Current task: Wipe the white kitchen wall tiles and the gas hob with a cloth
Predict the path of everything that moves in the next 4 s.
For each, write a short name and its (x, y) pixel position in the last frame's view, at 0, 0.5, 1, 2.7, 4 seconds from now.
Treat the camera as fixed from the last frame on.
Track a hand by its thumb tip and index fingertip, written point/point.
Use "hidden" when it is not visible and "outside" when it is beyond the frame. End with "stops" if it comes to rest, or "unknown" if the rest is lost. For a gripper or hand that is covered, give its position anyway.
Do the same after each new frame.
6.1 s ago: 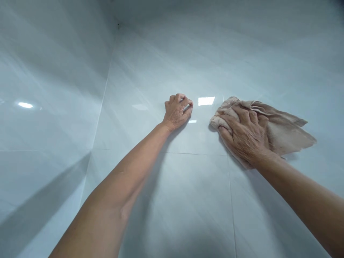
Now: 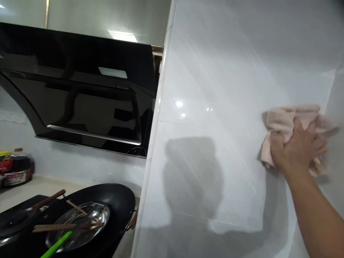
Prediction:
pale pink cloth: hidden (193, 97) (173, 231) hidden outside

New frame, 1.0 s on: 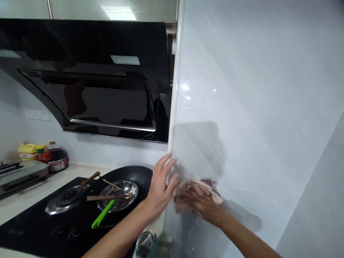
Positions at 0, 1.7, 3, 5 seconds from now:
pale pink cloth: (197, 194) hidden (217, 227) (250, 230)
left hand: (176, 176)/(177, 162) (182, 162)/(184, 151) (184, 165)/(184, 152) (184, 166)/(184, 153)

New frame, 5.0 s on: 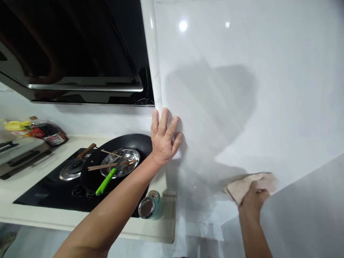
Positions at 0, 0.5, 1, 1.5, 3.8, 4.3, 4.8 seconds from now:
pale pink cloth: (249, 186) (212, 147) (213, 196) (194, 236) (122, 213) (120, 213) (117, 213)
left hand: (180, 135)/(178, 119) (179, 143)/(177, 120) (182, 136)/(180, 118) (108, 241)/(114, 219) unknown
right hand: (250, 180)/(253, 181) (195, 154)/(196, 147) (210, 203)/(208, 201) (200, 243)/(191, 220) (113, 217)/(115, 207) unknown

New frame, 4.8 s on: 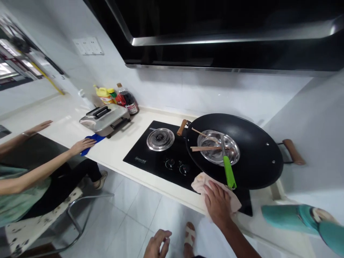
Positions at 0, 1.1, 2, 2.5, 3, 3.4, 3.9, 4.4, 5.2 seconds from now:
pale pink cloth: (215, 193) (162, 183) (221, 214) (156, 181) (225, 205) (205, 182) (204, 177) (187, 157) (184, 162)
right hand: (209, 193)/(205, 186) (156, 187)/(155, 185) (216, 215)/(213, 201) (149, 191)/(152, 175) (222, 200)/(225, 190) (199, 175)/(203, 169) (198, 170)/(202, 165) (179, 152)/(182, 149) (178, 174)/(175, 165)

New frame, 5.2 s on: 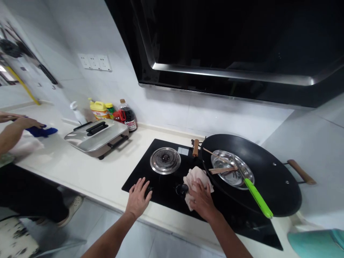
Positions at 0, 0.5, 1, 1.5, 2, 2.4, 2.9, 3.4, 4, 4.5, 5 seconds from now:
pale pink cloth: (197, 186) (188, 203) (187, 208) (234, 230) (259, 240) (208, 215) (240, 249) (248, 252) (169, 208) (171, 205) (171, 205)
right hand: (193, 202)/(187, 190) (185, 229)/(180, 219) (180, 213)/(183, 201) (231, 231)/(229, 213) (259, 224)/(263, 216) (205, 219)/(206, 201) outside/(242, 246) outside/(242, 241) (173, 224)/(172, 202) (226, 214)/(229, 208) (225, 212)/(231, 207)

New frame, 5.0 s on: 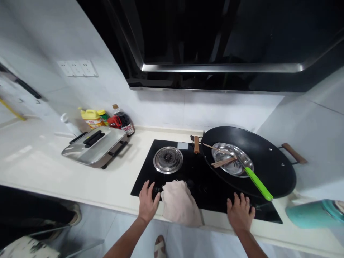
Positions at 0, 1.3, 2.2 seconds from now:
pale pink cloth: (180, 203) (188, 163) (173, 182)
left hand: (157, 194)/(154, 184) (190, 165)/(192, 157) (177, 185)/(182, 179)

